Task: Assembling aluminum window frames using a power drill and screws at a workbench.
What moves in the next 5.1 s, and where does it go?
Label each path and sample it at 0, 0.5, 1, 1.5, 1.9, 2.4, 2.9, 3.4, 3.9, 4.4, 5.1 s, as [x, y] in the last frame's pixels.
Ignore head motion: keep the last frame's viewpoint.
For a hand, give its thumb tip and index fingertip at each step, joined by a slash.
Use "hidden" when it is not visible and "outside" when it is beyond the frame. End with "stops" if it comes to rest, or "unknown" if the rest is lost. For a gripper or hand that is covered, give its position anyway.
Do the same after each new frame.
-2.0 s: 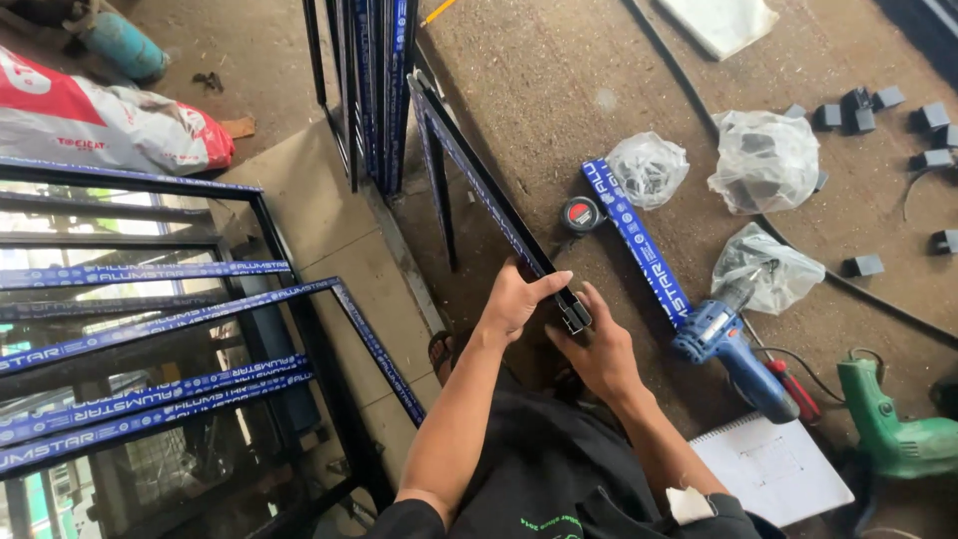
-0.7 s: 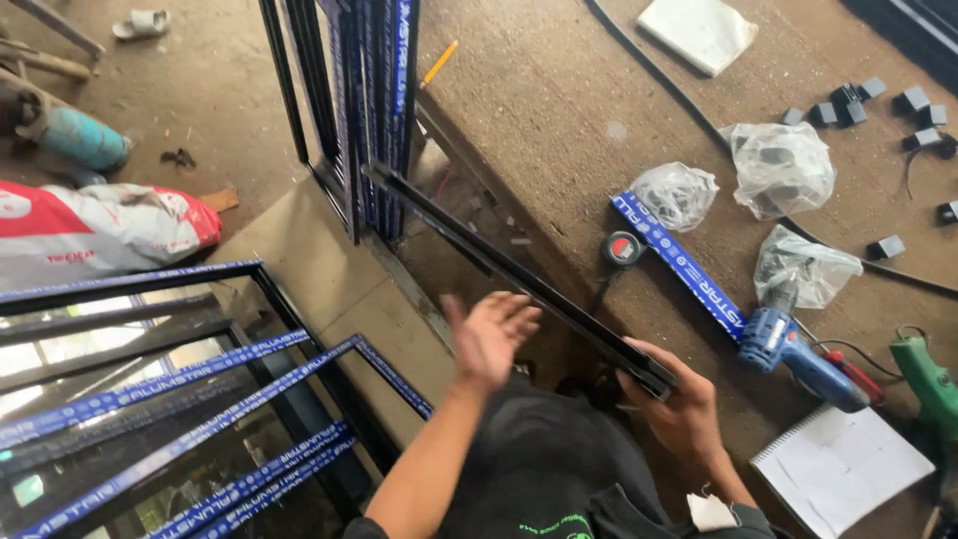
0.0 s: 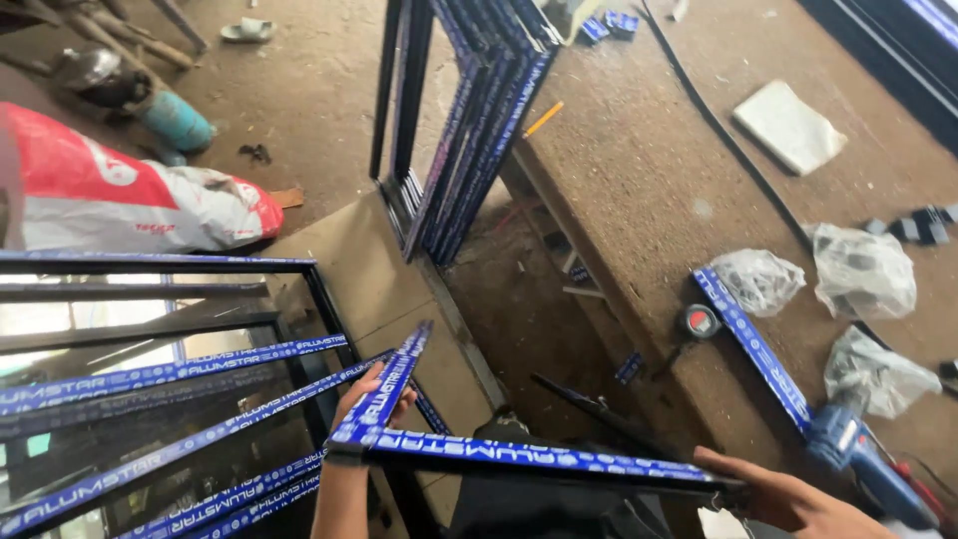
black aluminum window frame with blue tape: [524, 461] [527, 481] [446, 467] [538, 377] [584, 406] [608, 369] [612, 350] [614, 365] [624, 375] [624, 375] [605, 403]
short aluminum bar with blue tape: [754, 350] [754, 350] [754, 350] [754, 350] [754, 350] [754, 350] [754, 350] [754, 350] [739, 332] [806, 304] [716, 292]
left hand: [384, 380]/[393, 364] [294, 454]/[242, 388] [215, 538]/[144, 473] [334, 240]/[280, 227] [565, 253]/[537, 227] [578, 281]/[562, 255] [568, 275]/[557, 255] [575, 290]/[546, 270] [693, 397]/[686, 393] [657, 351]/[654, 349] [618, 227]/[623, 201]
right hand: [745, 520]/[690, 453] [566, 408]/[559, 385] [504, 326]/[508, 267] [632, 371]/[640, 353] [726, 434]/[737, 443] [649, 442]/[667, 446] [650, 437]/[656, 429] [651, 439]/[653, 446] [757, 402]/[781, 373] [802, 369]/[825, 333] [749, 366]/[749, 306]

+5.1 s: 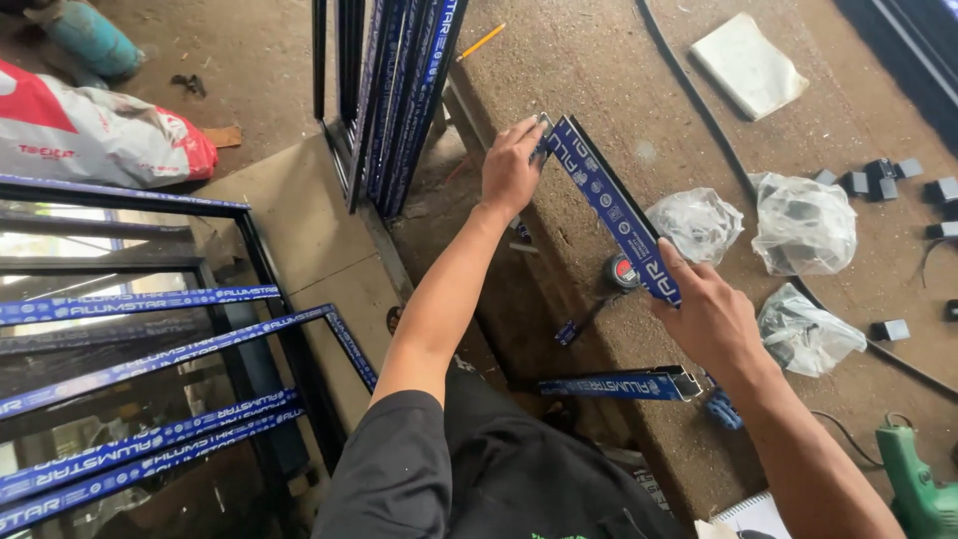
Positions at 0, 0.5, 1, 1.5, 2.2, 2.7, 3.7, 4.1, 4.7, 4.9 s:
black aluminum window frame with blue tape: [516, 352] [516, 339] [522, 348] [529, 366] [540, 383] [526, 346] [577, 351] [579, 353] [588, 361] [601, 356]
short aluminum bar with blue tape: [621, 217] [620, 245] [616, 252] [617, 259] [611, 264] [601, 261] [588, 276] [605, 286] [592, 276] [595, 273]
left hand: [541, 157]/[546, 126] [563, 254]/[564, 242] [675, 423]/[663, 382] [676, 416]/[666, 378] [547, 202]/[532, 188] [562, 128]/[527, 113] [526, 137]/[509, 119] [534, 143]/[521, 122] [525, 139]/[512, 120] [518, 132]/[498, 145]
right hand: [655, 305]/[660, 238] [640, 304]/[636, 243] [630, 308]/[626, 247] [631, 309]/[625, 247] [620, 316]/[618, 258] [623, 326]/[625, 260] [643, 387]/[678, 382] [639, 386]/[669, 385] [638, 382]/[665, 379] [642, 386]/[665, 376]

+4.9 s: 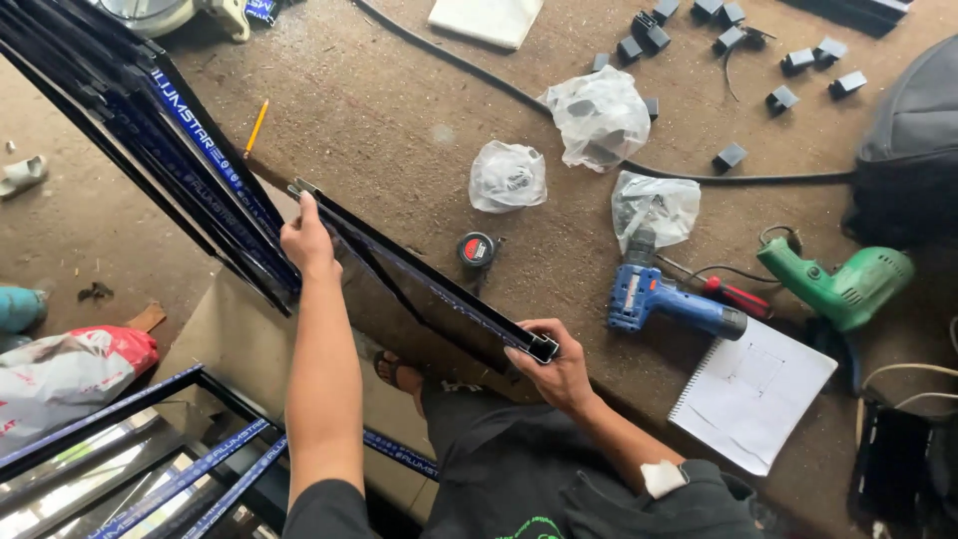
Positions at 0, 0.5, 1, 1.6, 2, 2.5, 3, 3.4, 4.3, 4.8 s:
black aluminum window frame with blue tape: [461, 344] [450, 324] [438, 308] [396, 261] stops
small black plastic block: [651, 108] [651, 108] [651, 108] [651, 108] [651, 108] [651, 108] [651, 108] [651, 108] [651, 108] [674, 99]
left hand: [302, 191]/[302, 208] [304, 201]/[301, 232] [303, 196]/[290, 227] [398, 317]/[393, 324] [429, 395]/[433, 393] [468, 270]/[468, 269] [617, 169]/[616, 168] [700, 190]/[701, 179] [718, 124]/[703, 111] [680, 107]/[671, 95]
right hand: [507, 349]/[524, 328] [527, 340]/[519, 321] [528, 336]/[527, 317] [650, 199]/[647, 193] [658, 204]/[656, 197] [661, 207]/[670, 205] [660, 218]/[664, 208] [656, 232]/[663, 224] [666, 209]/[669, 202] [669, 210]/[671, 201]

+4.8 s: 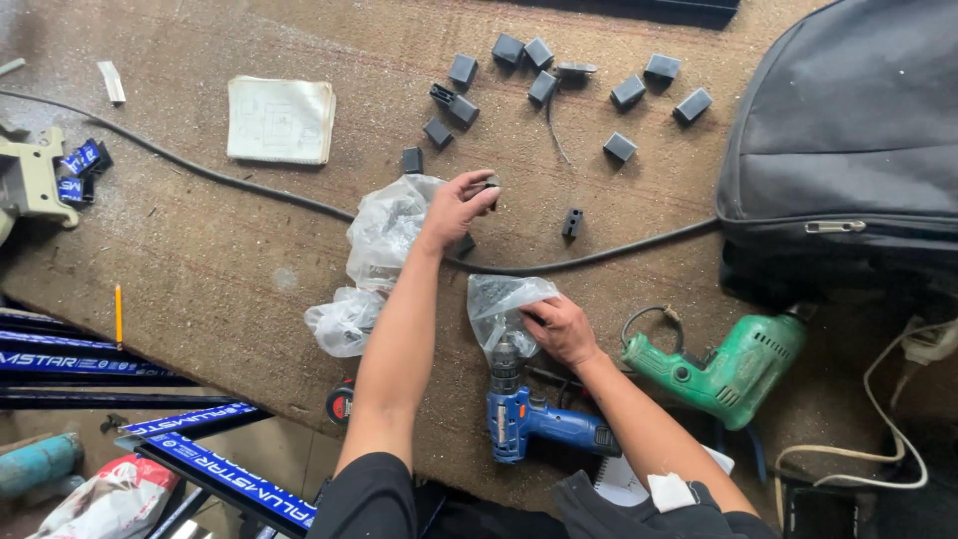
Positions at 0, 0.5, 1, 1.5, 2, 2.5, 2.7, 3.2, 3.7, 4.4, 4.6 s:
black aluminum window frame with blue tape: [225, 479] [225, 479] [225, 479] [225, 479] [225, 479] [257, 525] [257, 530] outside stops
short aluminum bar with blue tape: [247, 482] [247, 482] [247, 482] [247, 482] [247, 482] [246, 500] [248, 500] [239, 509] stops
small black plastic block: [488, 187] [481, 213] [481, 227] stops
small black plastic block: [412, 160] [412, 160] [410, 159] [340, 302] outside outside outside outside outside hidden hidden
small metal screw: hidden hidden hidden hidden [497, 439] outside outside outside outside hidden hidden
left hand: [498, 192]/[491, 172] [503, 215]/[483, 195] [425, 163]/[402, 157] [334, 324]/[335, 298] outside outside outside outside outside outside outside
right hand: [518, 314]/[516, 306] [519, 316]/[518, 307] [520, 311]/[519, 306] [520, 304]/[519, 297] [497, 440]/[500, 428] outside outside outside outside [536, 438]/[526, 393] [542, 429]/[531, 389]

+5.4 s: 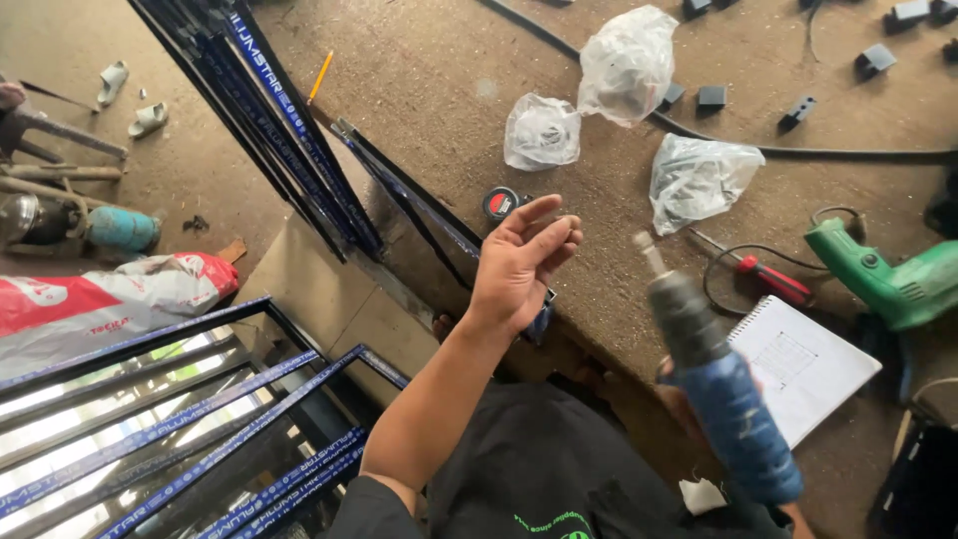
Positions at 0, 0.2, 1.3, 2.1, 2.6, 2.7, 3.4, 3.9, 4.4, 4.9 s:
black aluminum window frame with blue tape: [434, 240] [434, 240] [434, 240] [434, 240] [434, 240] [434, 240] [423, 230] [403, 238] [383, 232] [387, 231]
short aluminum bar with blue tape: [437, 210] [437, 210] [437, 210] [437, 210] [437, 210] [437, 210] [426, 213] [407, 230] [392, 228] [394, 228]
blue cordless drill: [726, 404] [704, 425] [720, 447] [660, 418] [649, 406] [648, 405] [636, 404] [621, 425] [615, 422] [609, 415]
small metal screw: hidden [598, 260] [619, 323] [565, 326] [558, 319] [552, 315] [543, 317] [533, 349] [547, 367] [543, 370]
left hand: [563, 230]/[557, 211] [592, 233]/[591, 223] [612, 315]/[616, 313] [559, 321]/[567, 319] [551, 317]/[558, 311] [548, 321]/[554, 317] [491, 249]/[504, 266] [475, 278]/[497, 303] [471, 284]/[482, 296] [470, 284]/[481, 294]
right hand: [713, 391]/[744, 332] [735, 471]/[760, 406] [632, 429]/[636, 412] [622, 411]/[633, 407] [614, 406]/[624, 397] [615, 404]/[624, 393] [621, 389]/[611, 366] [608, 402]/[599, 391] [606, 395]/[600, 388] [599, 390]/[598, 383]

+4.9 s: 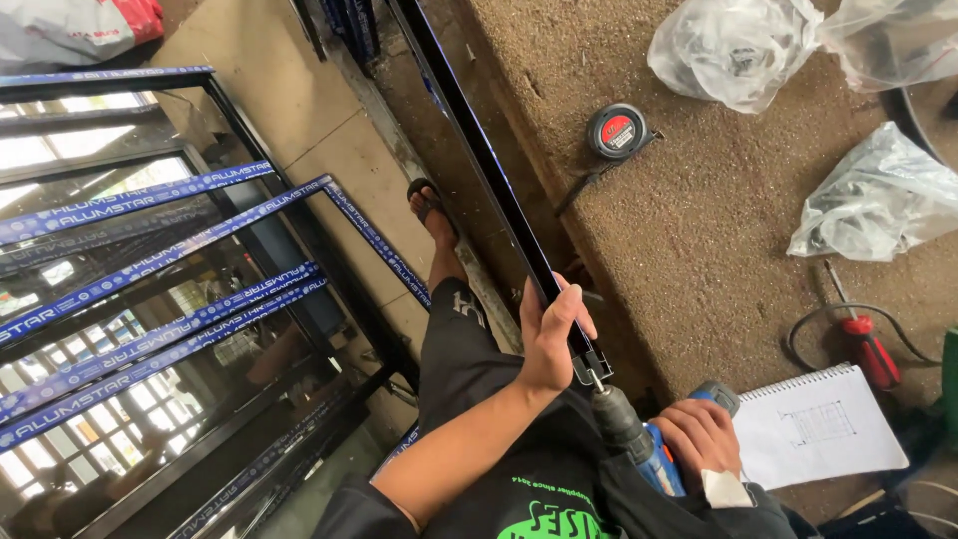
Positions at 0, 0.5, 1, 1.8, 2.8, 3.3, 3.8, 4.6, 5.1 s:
black aluminum window frame with blue tape: [479, 165] [484, 167] [473, 169] [482, 190] [419, 141] [474, 283] [383, 247] [448, 203] [470, 58]
short aluminum bar with blue tape: [488, 157] [491, 160] [478, 161] [486, 176] [302, 130] [188, 131] [241, 253] [470, 103] [507, 51]
blue cordless drill: [651, 457] [641, 455] [639, 450] [646, 468] [728, 379] [731, 331] [732, 342] stops
left hand: [575, 290]/[579, 302] [573, 288]/[574, 301] [569, 290]/[568, 307] [578, 290]/[577, 312] [375, 249]/[391, 225] [133, 338]/[137, 317] outside outside [512, 206]/[499, 172]
right hand: [658, 437]/[654, 420] [651, 429]/[650, 418] [648, 427]/[649, 416] [664, 441]/[667, 418] [746, 396]/[752, 352] [734, 354]/[766, 302] [528, 417]/[677, 281] [549, 277]/[594, 265] [614, 284]/[666, 218]

